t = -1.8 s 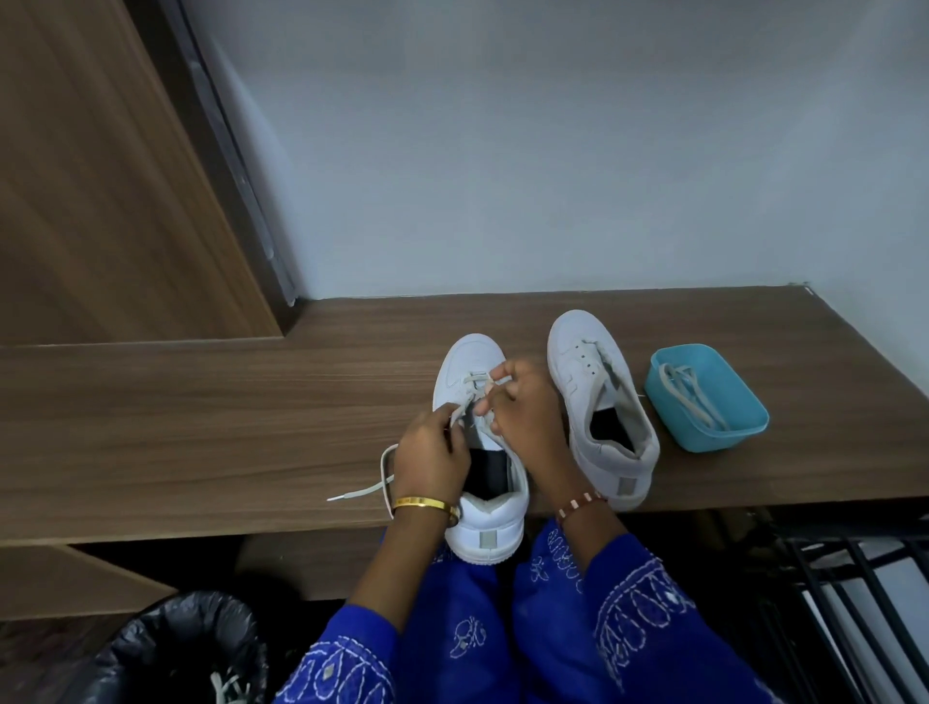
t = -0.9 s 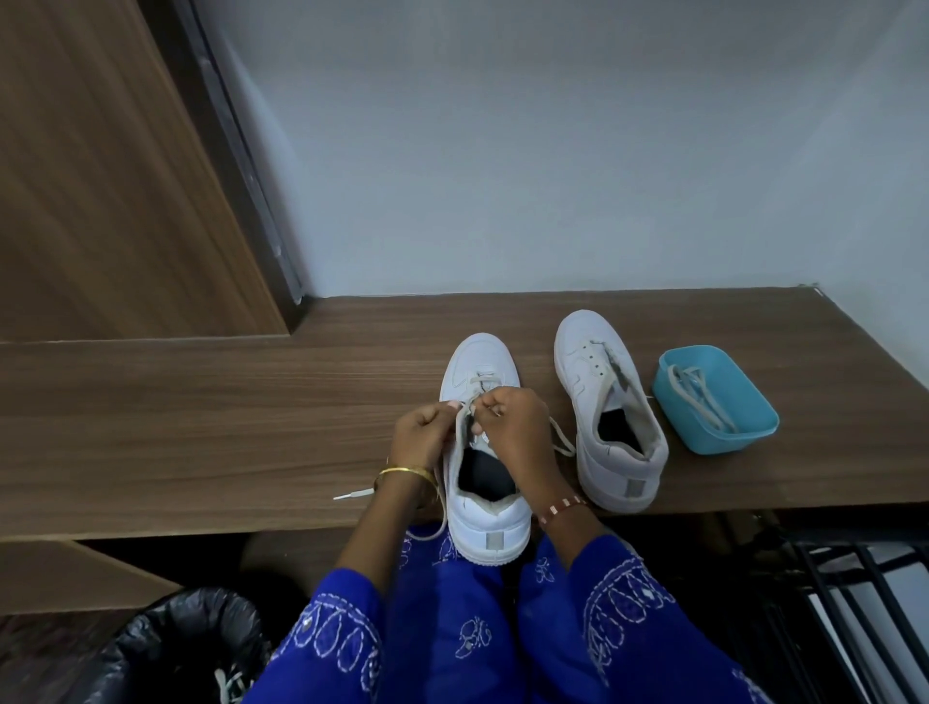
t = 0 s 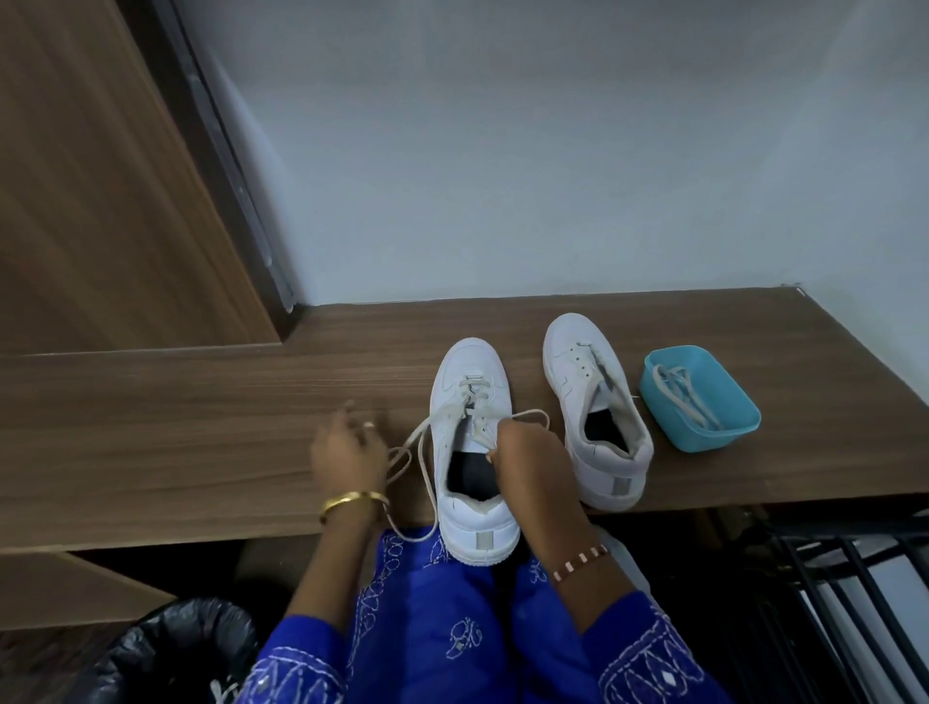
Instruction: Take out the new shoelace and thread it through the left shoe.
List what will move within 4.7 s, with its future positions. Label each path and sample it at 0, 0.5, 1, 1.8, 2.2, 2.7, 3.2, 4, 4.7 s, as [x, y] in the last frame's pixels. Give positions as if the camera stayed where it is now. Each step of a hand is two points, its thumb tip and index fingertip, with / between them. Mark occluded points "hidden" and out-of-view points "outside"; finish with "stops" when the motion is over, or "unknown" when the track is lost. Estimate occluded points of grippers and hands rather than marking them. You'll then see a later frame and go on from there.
off-white shoelace: [436, 418] [436, 408] [462, 406] [459, 408] [460, 408] [466, 408] [472, 400] [443, 399] [430, 408]
left hand: [361, 424]/[350, 406] [341, 405]/[363, 394] [441, 422]/[441, 426] [436, 416]/[424, 396] [435, 418]/[430, 424] [446, 410]/[447, 427] [467, 394]/[468, 406] [345, 334]/[371, 335] [379, 338]/[386, 364]
right hand: [499, 431]/[499, 434] [499, 434]/[497, 434] [502, 432]/[497, 432] [501, 434]/[501, 442] [503, 434]/[506, 439] [516, 433]/[514, 437] [512, 435]/[517, 439] [501, 392]/[493, 396] [458, 332]/[468, 360]

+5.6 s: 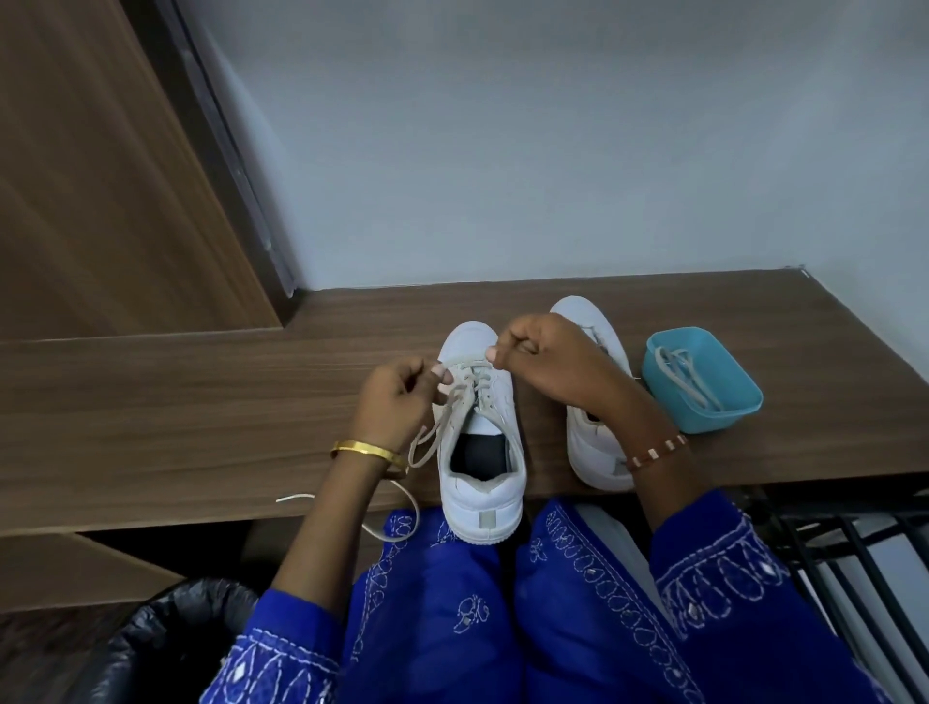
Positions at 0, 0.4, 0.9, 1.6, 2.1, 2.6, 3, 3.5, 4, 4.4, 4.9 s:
off-white shoelace: [456, 390] [474, 379] [472, 390] [484, 383] [488, 386] [486, 387] [490, 383] [488, 385] [481, 385] [492, 384] [478, 382]
left hand: [434, 367]/[449, 384] [466, 374]/[480, 356] [456, 387]/[460, 396] [481, 381]/[478, 387] [482, 395]/[489, 408] [481, 399]/[486, 394] [474, 395]/[480, 389] [481, 422]/[449, 403] [464, 419]/[454, 414] [452, 418]/[448, 415] [448, 419]/[444, 416]
right hand: [488, 349]/[497, 368] [481, 372]/[480, 369] [483, 425]/[489, 393] [512, 409]/[509, 399] [515, 409]/[513, 393] [514, 398]/[510, 406] [506, 384]/[496, 382] [571, 328]/[561, 322] [508, 384]/[509, 364] [584, 349]/[571, 348] [511, 386]/[513, 393]

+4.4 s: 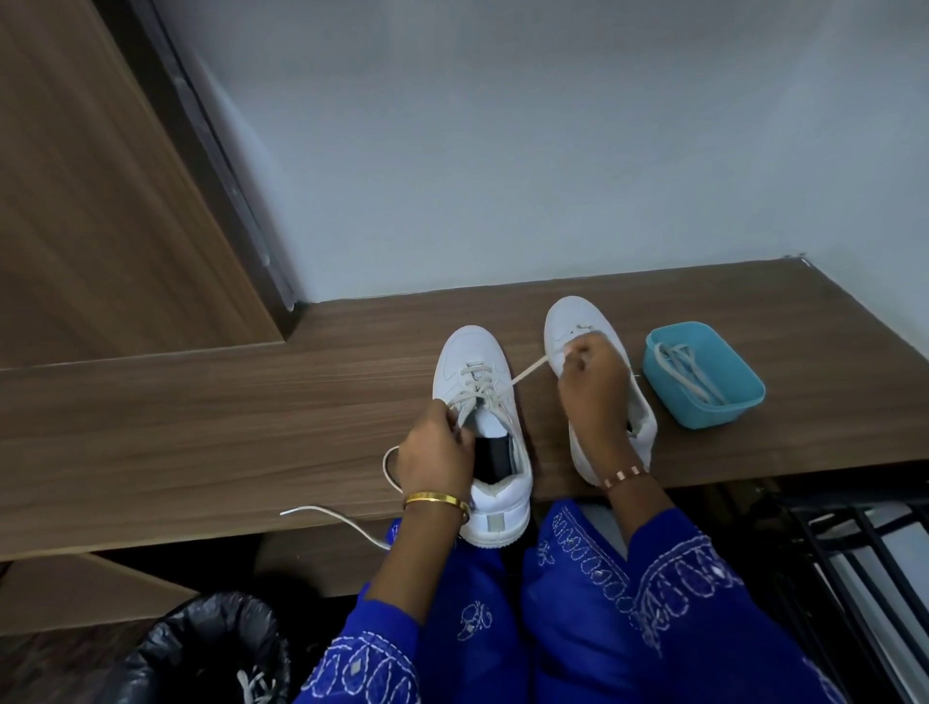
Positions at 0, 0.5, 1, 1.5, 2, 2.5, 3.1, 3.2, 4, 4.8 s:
off-white shoelace: [491, 388] [478, 386] [479, 387] [490, 389] [481, 387] [509, 380] [517, 389] [515, 390] [505, 355] [473, 386]
left hand: [453, 424]/[449, 421] [449, 425]/[445, 422] [449, 427]/[445, 425] [448, 427]/[444, 423] [449, 424]/[444, 423] [448, 427]/[442, 426] [467, 419]/[450, 410] [496, 407]/[471, 377] [484, 368]/[498, 377] [449, 412]/[454, 413]
right hand: [581, 349]/[568, 348] [510, 389]/[513, 396] [500, 397]/[502, 386] [546, 362]/[552, 367] [510, 400]/[525, 420] [580, 241]/[573, 248] [614, 204]/[590, 198] [595, 213]/[571, 211] [677, 222]/[677, 200] [498, 382]/[488, 383]

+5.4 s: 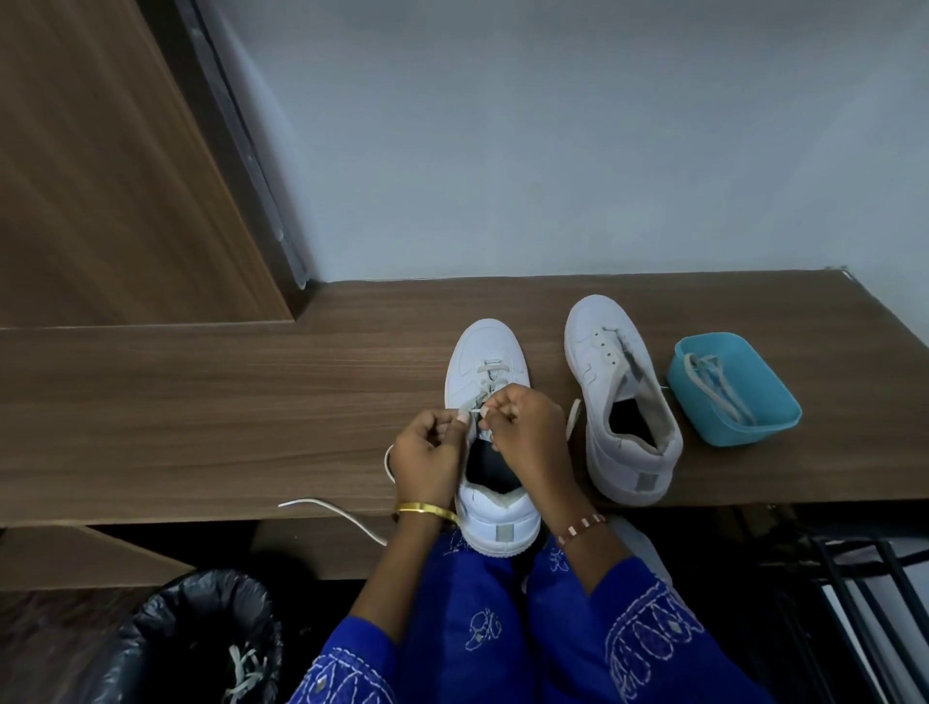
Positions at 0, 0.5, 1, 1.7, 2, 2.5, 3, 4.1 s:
off-white shoelace: [482, 405] [475, 405] [457, 407] [457, 407] [455, 417] [454, 404] [452, 424] [458, 395]
left hand: [463, 415]/[465, 422] [456, 403]/[465, 416] [299, 420]/[304, 410] [357, 395]/[369, 400] [387, 401]/[379, 406] [356, 392]/[368, 402] [418, 459]/[395, 464] [337, 342]/[362, 340]
right hand: [489, 410]/[482, 412] [479, 403]/[475, 408] [520, 431]/[531, 434] [530, 431]/[529, 435] [529, 431]/[527, 434] [530, 431]/[529, 436] [527, 433]/[526, 434] [539, 435]/[531, 433]

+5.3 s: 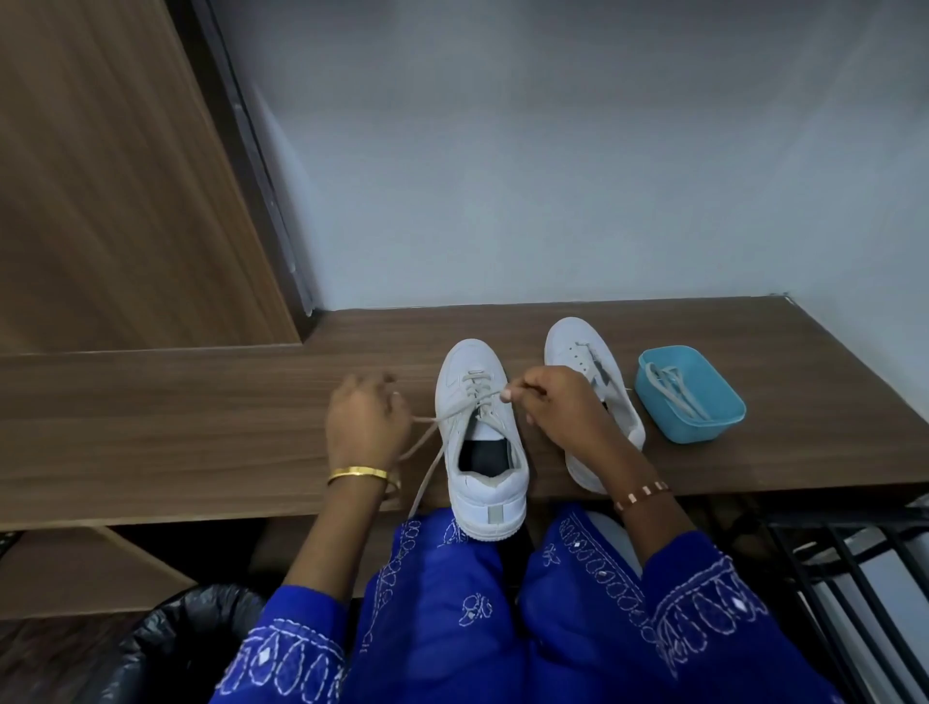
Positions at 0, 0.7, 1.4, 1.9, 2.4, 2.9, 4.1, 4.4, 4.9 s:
off-white shoelace: [457, 411] [482, 410] [483, 408] [482, 408] [488, 402] [488, 404] [485, 402] [487, 397] [512, 403]
left hand: [387, 393]/[387, 381] [457, 411]/[474, 411] [477, 414]/[484, 431] [480, 421]/[482, 426] [482, 409]/[483, 418] [485, 416]/[488, 413] [468, 433]/[453, 425] [468, 433]/[449, 437] [461, 428]/[453, 430]
right hand: [501, 387]/[504, 402] [504, 406]/[499, 404] [513, 411]/[506, 407] [508, 423]/[498, 411] [515, 419]/[504, 405] [510, 424]/[503, 405] [498, 401]/[527, 433] [496, 394]/[502, 407] [522, 321]/[538, 343]

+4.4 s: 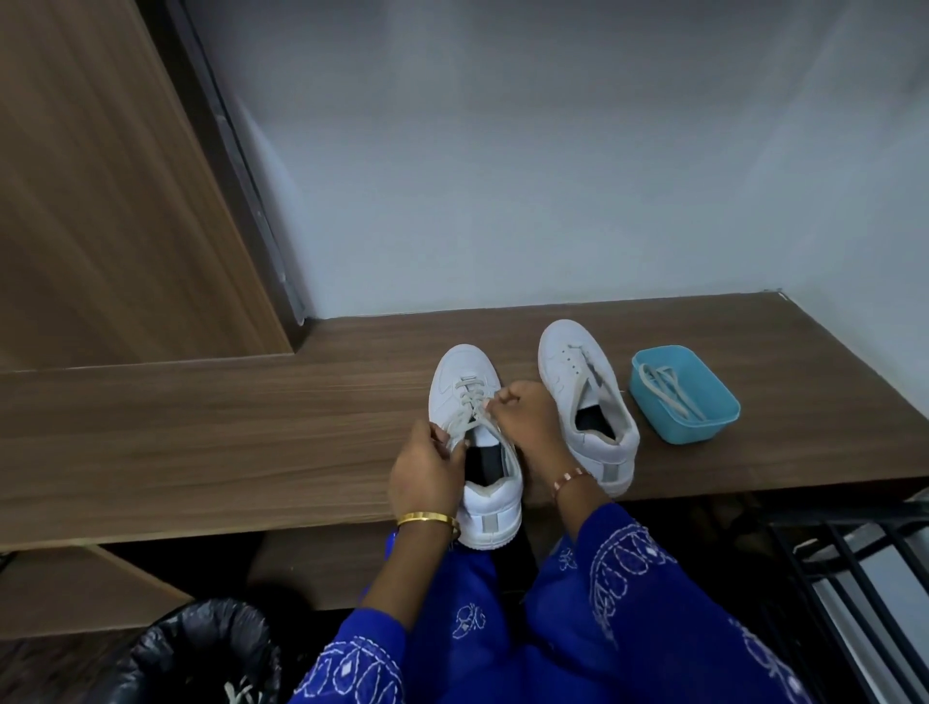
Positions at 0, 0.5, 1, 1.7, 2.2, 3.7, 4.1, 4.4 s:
off-white shoelace: [479, 404] [504, 410] [492, 400] [484, 405] [478, 407] [469, 329] [475, 349] [472, 378]
left hand: [461, 440]/[442, 445] [453, 436]/[446, 437] [451, 434]/[450, 426] [459, 408]/[467, 408] [428, 417]/[437, 413] [484, 300]/[497, 331] [463, 296]/[467, 326] [464, 331]/[479, 322]
right hand: [489, 400]/[495, 414] [512, 326]/[528, 348] [518, 360]/[512, 375] [504, 405]/[500, 424] [511, 410]/[503, 409] [440, 233]/[442, 279] [494, 297]/[496, 320] [480, 376]/[495, 401]

